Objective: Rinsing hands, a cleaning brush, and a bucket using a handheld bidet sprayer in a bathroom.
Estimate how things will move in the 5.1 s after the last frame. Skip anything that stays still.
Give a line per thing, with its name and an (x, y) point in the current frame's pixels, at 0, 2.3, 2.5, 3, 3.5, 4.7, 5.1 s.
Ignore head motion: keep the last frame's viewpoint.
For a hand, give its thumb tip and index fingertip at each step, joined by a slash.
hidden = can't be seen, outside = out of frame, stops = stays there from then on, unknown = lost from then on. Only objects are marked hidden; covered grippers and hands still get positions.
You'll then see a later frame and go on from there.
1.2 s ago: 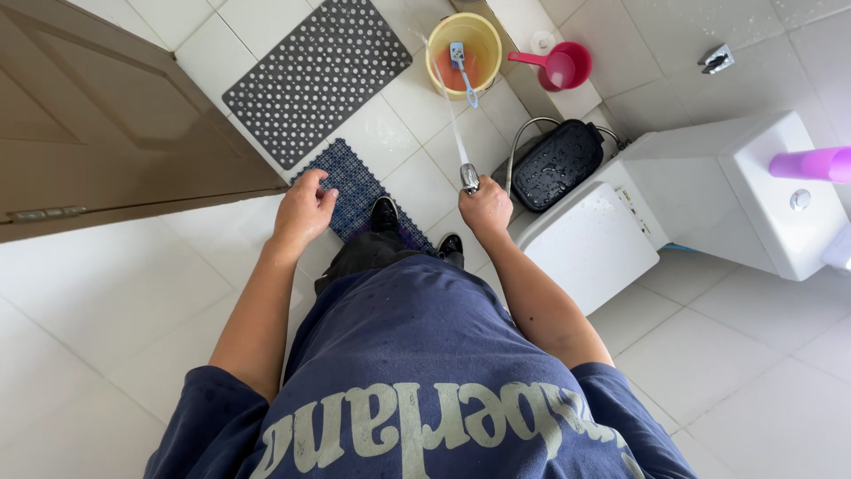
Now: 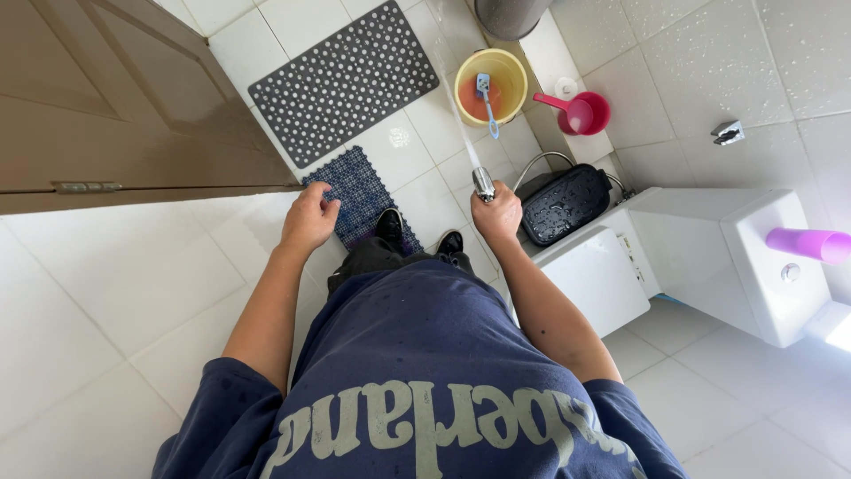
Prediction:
chrome handheld bidet sprayer: (483, 185) (410, 203) (421, 206) (411, 189) (412, 182) (417, 183) (427, 184)
right hand: (479, 192)/(486, 198) (414, 213)/(422, 212) (416, 212)/(420, 207) (413, 201)/(420, 200) (413, 193)/(421, 192) (416, 193)/(426, 194) (422, 192)/(432, 195)

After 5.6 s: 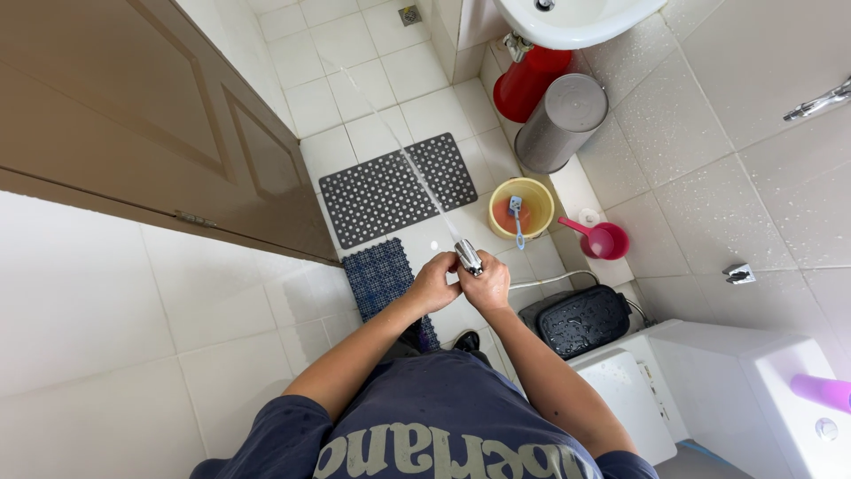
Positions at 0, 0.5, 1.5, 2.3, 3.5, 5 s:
chrome handheld bidet sprayer: (468, 258) (458, 266) (492, 267) (508, 272) (511, 246) (524, 266)
left hand: (463, 283)/(457, 268) (465, 295)/(459, 271) (504, 288)/(493, 286) (511, 301)/(505, 294) (503, 279)/(501, 272) (509, 295)/(513, 282)
right hand: (462, 264)/(467, 267) (454, 273)/(463, 275) (475, 221)/(471, 219) (478, 197)/(473, 193) (492, 253)/(495, 243) (509, 267)/(507, 266)

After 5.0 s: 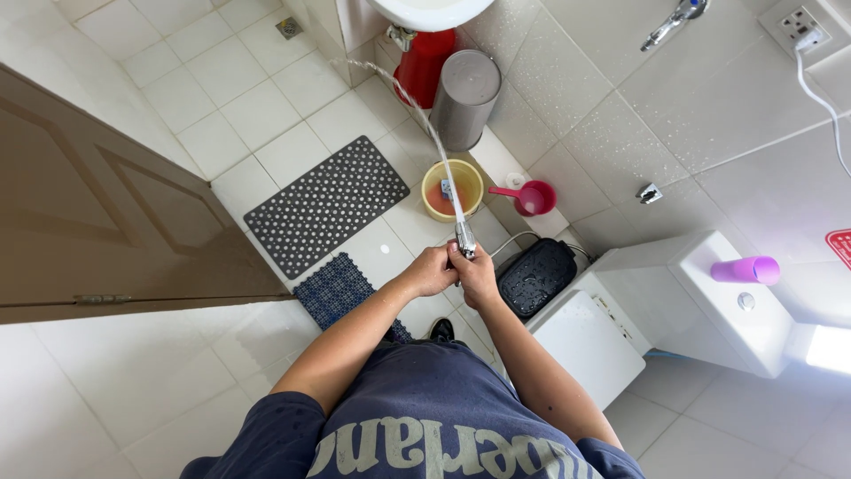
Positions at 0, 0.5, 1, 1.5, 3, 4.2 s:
left hand: (459, 272)/(460, 258) (465, 264)/(471, 245) (464, 261)/(473, 246) (461, 264)/(468, 247) (464, 264)/(472, 247) (464, 265)/(471, 254)

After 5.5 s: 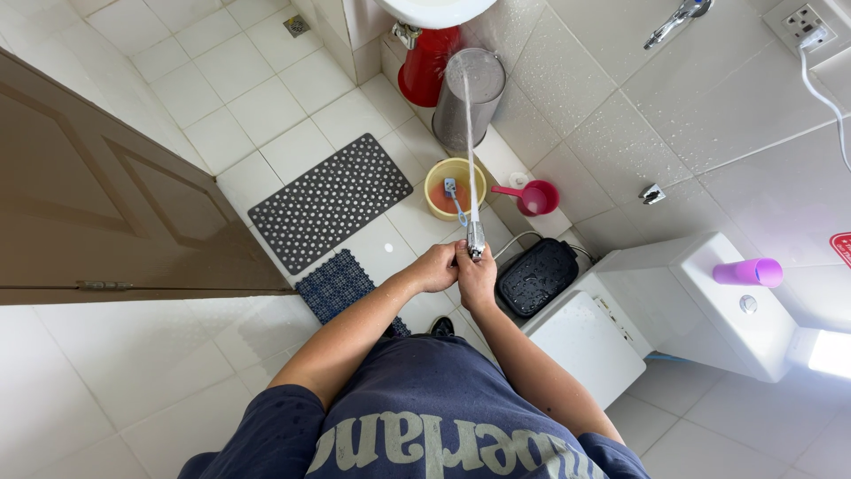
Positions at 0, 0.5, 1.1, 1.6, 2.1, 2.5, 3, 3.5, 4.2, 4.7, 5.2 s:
chrome handheld bidet sprayer: (475, 241) (477, 248) (491, 256) (488, 257) (484, 255) (485, 254) (489, 254) (497, 256) (490, 250) (482, 250) (484, 255)
left hand: (464, 266)/(472, 255) (465, 272)/(472, 260) (477, 281)/(485, 269) (476, 282)/(483, 269) (473, 278)/(478, 267) (472, 275)/(479, 264) (475, 279)/(482, 266) (482, 280)/(492, 268) (477, 272)/(485, 259) (472, 274)/(478, 261) (476, 282)/(481, 270)
right hand: (461, 242)/(462, 244) (462, 247)/(464, 251) (476, 254)/(476, 258) (474, 255)/(475, 258) (471, 255)/(472, 256) (471, 254)/(472, 256) (474, 255)/(476, 256) (483, 254)/(483, 256) (476, 251)/(476, 251) (468, 252)/(469, 254) (472, 256)/(471, 261)

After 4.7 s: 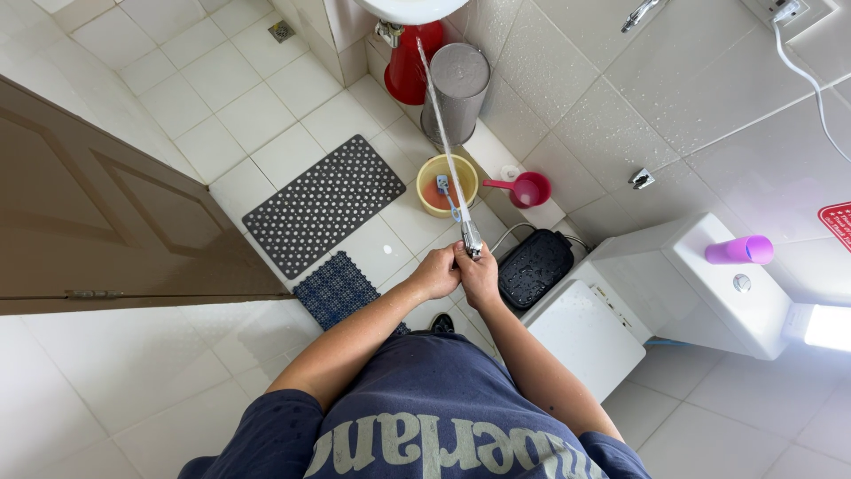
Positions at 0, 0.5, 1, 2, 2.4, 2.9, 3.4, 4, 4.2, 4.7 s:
chrome handheld bidet sprayer: (471, 241) (474, 246) (475, 245) (472, 238) (476, 236) (477, 236) (477, 236) (454, 231) (451, 236) (454, 238)
left hand: (462, 266)/(468, 253) (467, 274)/(472, 262) (467, 272)/(473, 260) (461, 260)/(467, 248) (466, 260)/(471, 247) (467, 260)/(472, 249) (465, 262)/(471, 249) (450, 258)/(454, 242) (447, 260)/(451, 242) (449, 268)/(446, 263)
right hand: (457, 243)/(458, 246) (462, 248)/(462, 253) (462, 247)/(462, 252) (457, 240)/(459, 242) (460, 239)/(463, 240) (461, 239)/(463, 240) (461, 239)/(463, 240) (440, 239)/(444, 236) (436, 242)/(441, 240) (438, 243)/(441, 247)

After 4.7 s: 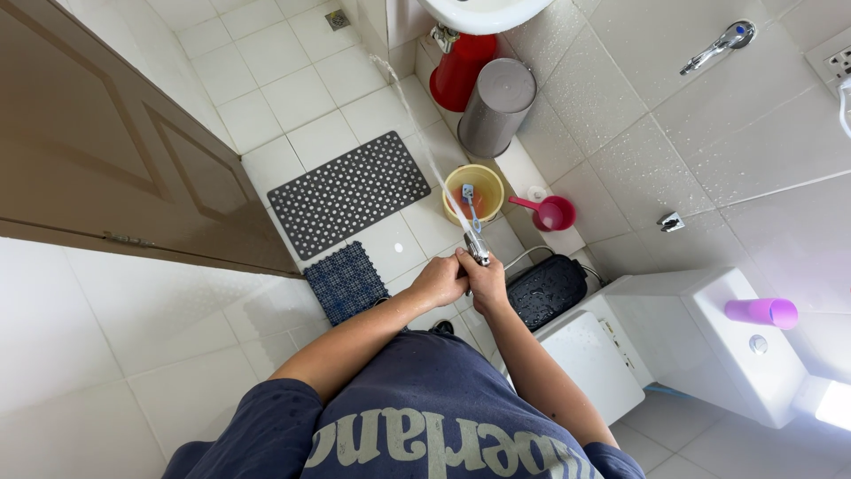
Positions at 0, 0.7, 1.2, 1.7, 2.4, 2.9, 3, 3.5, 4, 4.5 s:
chrome handheld bidet sprayer: (476, 249) (470, 272) (475, 265) (478, 264) (453, 279) (460, 271) (461, 271) (466, 266) (454, 272) (455, 269)
left hand: (467, 277)/(464, 272) (422, 282)/(410, 277) (394, 275)/(385, 276) (392, 270)/(384, 272) stops
right hand: (460, 251)/(462, 255) (458, 275)/(467, 278) (462, 268)/(469, 274) (466, 266)/(474, 275) (443, 285)/(452, 288) (446, 274)/(453, 278) (446, 274)/(454, 278) (451, 266)/(459, 274) (444, 277)/(455, 282) (446, 273)/(455, 277)

